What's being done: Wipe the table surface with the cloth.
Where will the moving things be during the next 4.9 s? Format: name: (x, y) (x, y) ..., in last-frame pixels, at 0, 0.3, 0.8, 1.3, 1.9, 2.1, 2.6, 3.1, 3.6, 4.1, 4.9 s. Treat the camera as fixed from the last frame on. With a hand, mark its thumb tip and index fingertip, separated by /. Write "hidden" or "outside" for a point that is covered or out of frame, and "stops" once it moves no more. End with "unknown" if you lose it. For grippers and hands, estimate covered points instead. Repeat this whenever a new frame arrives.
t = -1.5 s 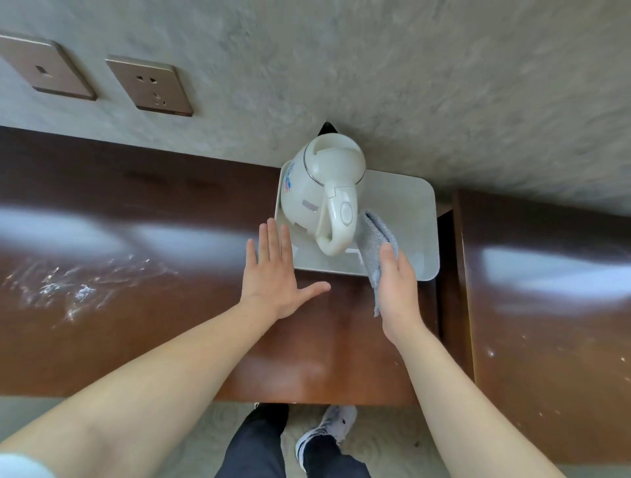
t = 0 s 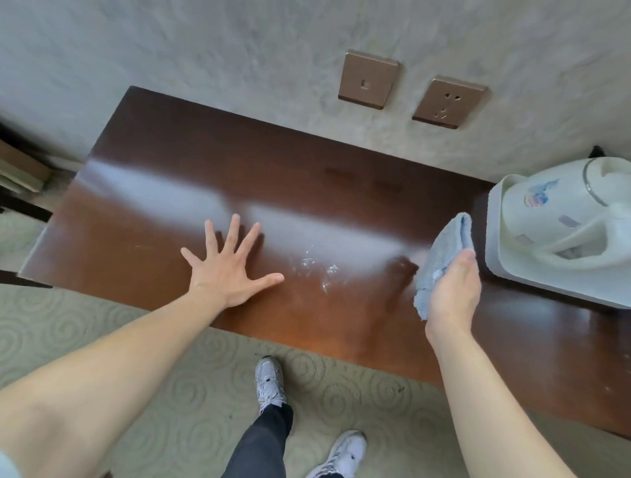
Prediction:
gray cleaning cloth: (441, 262) (411, 231) (367, 224) (344, 307) (347, 180) (329, 189) (321, 273) (311, 168) (331, 190) (283, 168) (320, 301)
left hand: (282, 272)/(255, 222) (283, 274)/(257, 230) (283, 271)/(257, 226) (281, 269)/(257, 223) (278, 266)/(256, 224) (278, 267)/(256, 225) (278, 266)/(257, 227) (277, 266)/(256, 228) (277, 268)/(256, 231) (278, 266)/(256, 227) (255, 229)/(241, 192)
right hand: (472, 253)/(467, 233) (419, 234)/(427, 216) (342, 229)/(358, 200) (327, 318)/(338, 284) (325, 179)/(331, 159) (308, 192)/(310, 171) (300, 278)/(305, 251) (294, 175)/(290, 154) (312, 191)/(317, 168) (266, 177)/(259, 157) (296, 312)/(303, 283)

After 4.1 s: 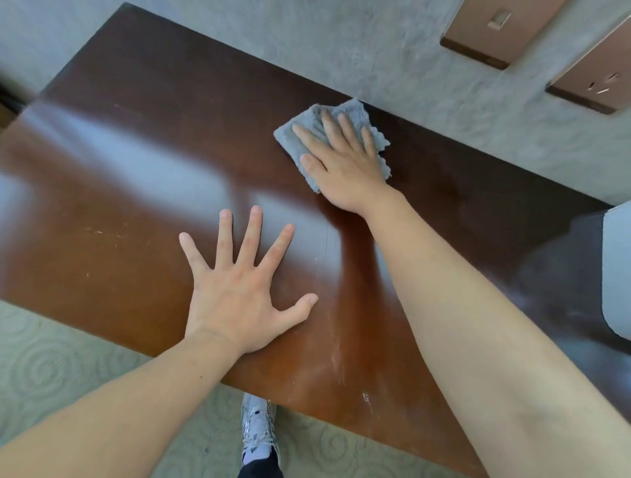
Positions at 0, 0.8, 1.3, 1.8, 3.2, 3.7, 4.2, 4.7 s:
gray cleaning cloth: (332, 144) (378, 354) (354, 143) (341, 265) (345, 190) (314, 346) (373, 188) (372, 352)
left hand: (314, 289)/(285, 224) (285, 228)/(269, 170) (284, 227)/(267, 170) (285, 229)/(266, 166) (285, 226)/(260, 163) (275, 227)/(256, 166) (277, 228)/(258, 167) (316, 268)/(305, 205)
right hand: (308, 153)/(300, 124) (339, 366)/(350, 319) (324, 144)/(335, 115) (313, 288)/(310, 244) (316, 191)/(330, 159) (273, 360)/(295, 311) (342, 186)/(360, 156) (336, 362)/(361, 317)

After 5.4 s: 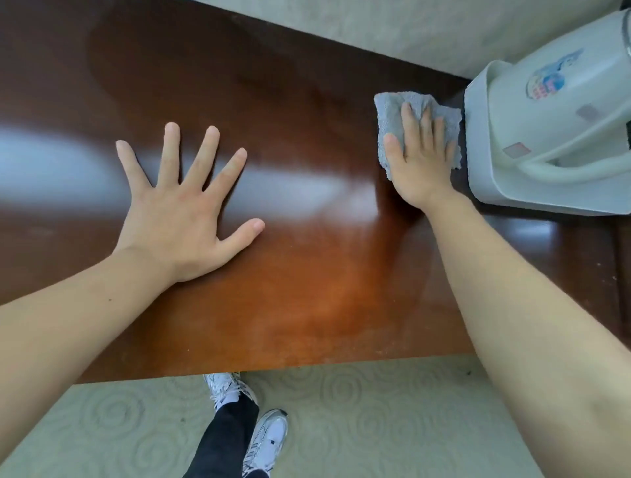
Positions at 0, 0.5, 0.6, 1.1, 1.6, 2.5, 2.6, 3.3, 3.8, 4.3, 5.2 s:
gray cleaning cloth: (417, 134) (428, 313) (405, 308) (383, 82) (382, 99) (360, 81) (422, 104) (336, 289) (302, 135) (373, 136) (308, 94)
left hand: (260, 217)/(236, 151) (262, 218)/(238, 151) (262, 218)/(238, 151) (258, 216)/(235, 160) (254, 214)/(233, 165) (253, 213)/(234, 163) (254, 210)/(235, 160) (255, 206)/(237, 150) (252, 206)/(237, 149) stops
right hand: (394, 137)/(410, 110) (396, 325)/(418, 287) (369, 321)/(392, 280) (350, 68)/(382, 53) (350, 111)/(380, 80) (332, 92)/(356, 58) (396, 108)/(422, 86) (299, 308)/(314, 262) (275, 159)/(289, 112) (348, 146)/(366, 113) (275, 107)/(290, 69)

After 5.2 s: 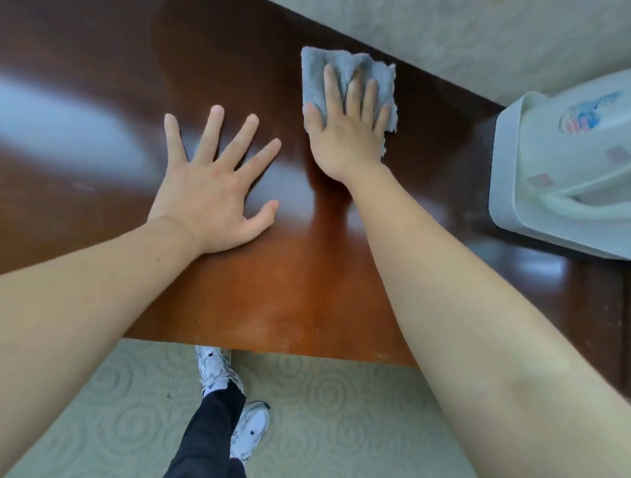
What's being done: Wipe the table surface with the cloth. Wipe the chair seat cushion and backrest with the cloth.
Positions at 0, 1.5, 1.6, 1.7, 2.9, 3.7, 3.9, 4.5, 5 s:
gray cleaning cloth: (348, 97) outside hidden hidden hidden outside outside outside outside

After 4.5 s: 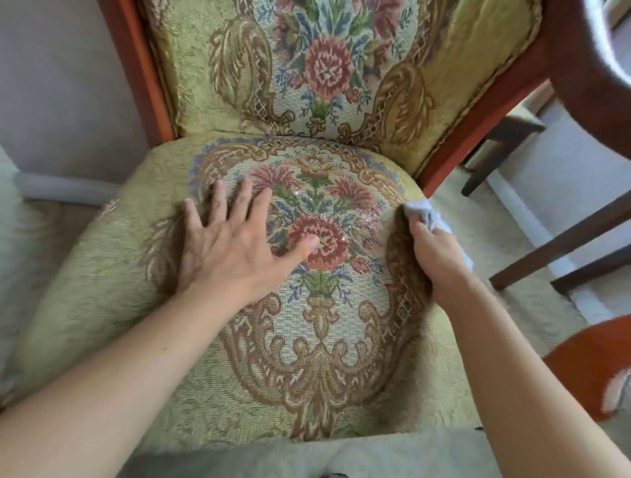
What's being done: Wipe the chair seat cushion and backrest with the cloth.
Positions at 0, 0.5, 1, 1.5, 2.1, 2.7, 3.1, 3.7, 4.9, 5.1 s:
gray cleaning cloth: (432, 225) (320, 170) (362, 237) (443, 174) (285, 149) (390, 246) (362, 177) (333, 258) (359, 294) (356, 217)
left hand: (316, 233)/(267, 181) (320, 237)/(258, 174) (321, 244)/(262, 172) (317, 239)/(266, 174) (315, 233)/(264, 176) (285, 257)/(247, 184) stops
right hand: (411, 212)/(417, 225) (296, 179)/(303, 165) (366, 264)/(343, 250) (443, 156)/(414, 176) (263, 145)/(272, 151) (386, 267)/(368, 248) (331, 174)/(331, 163) (317, 304)/(296, 278) (364, 334)/(336, 289) (344, 236)/(332, 207)

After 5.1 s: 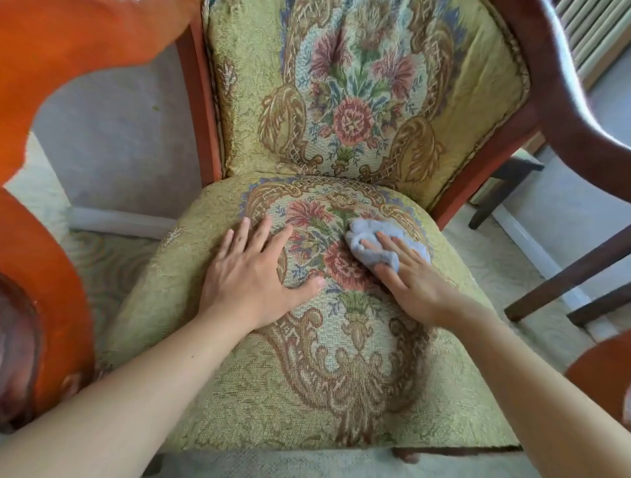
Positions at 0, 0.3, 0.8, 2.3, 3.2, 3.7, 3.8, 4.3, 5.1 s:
gray cleaning cloth: (385, 244) (371, 200) (393, 256) outside outside outside outside outside outside
left hand: (324, 276)/(289, 215) (322, 272)/(290, 215) (318, 265)/(292, 215) outside outside outside outside outside outside
right hand: (375, 261)/(362, 236) (351, 202)/(351, 192) (415, 234)/(389, 255) outside outside outside outside outside outside

